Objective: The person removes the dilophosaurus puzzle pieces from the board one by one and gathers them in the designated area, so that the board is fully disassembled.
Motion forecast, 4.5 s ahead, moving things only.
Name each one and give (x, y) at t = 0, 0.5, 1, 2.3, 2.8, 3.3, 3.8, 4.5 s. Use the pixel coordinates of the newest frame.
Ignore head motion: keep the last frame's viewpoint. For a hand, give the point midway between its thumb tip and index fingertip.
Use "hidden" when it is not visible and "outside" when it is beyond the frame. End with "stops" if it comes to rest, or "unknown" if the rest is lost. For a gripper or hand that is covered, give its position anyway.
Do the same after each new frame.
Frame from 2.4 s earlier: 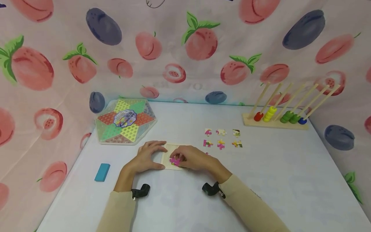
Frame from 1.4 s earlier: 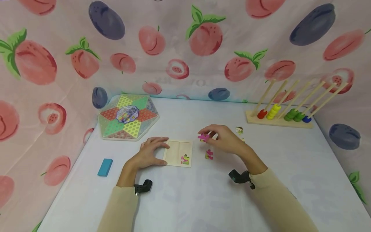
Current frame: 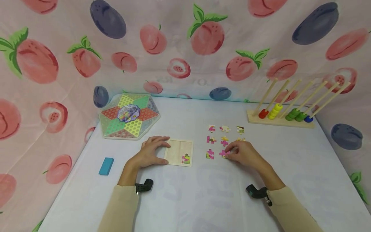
right hand: (226, 155) (226, 154) (226, 155) (219, 144) (203, 144) (186, 153) (184, 159) (185, 160)

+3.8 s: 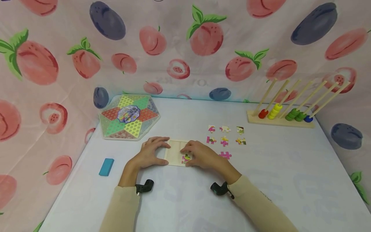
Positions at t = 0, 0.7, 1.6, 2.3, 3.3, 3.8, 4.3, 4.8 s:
pink, yellow and green corner jigsaw piece: (187, 159) (186, 158) (187, 158) (188, 155) (231, 135) (244, 147) (244, 157) (243, 157)
right hand: (184, 159) (184, 160) (185, 161) (186, 157) (230, 136) (242, 148) (243, 156) (243, 156)

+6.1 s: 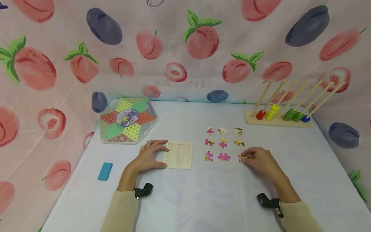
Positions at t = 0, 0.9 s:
left hand: (169, 158) (182, 108)
right hand: (242, 158) (250, 114)

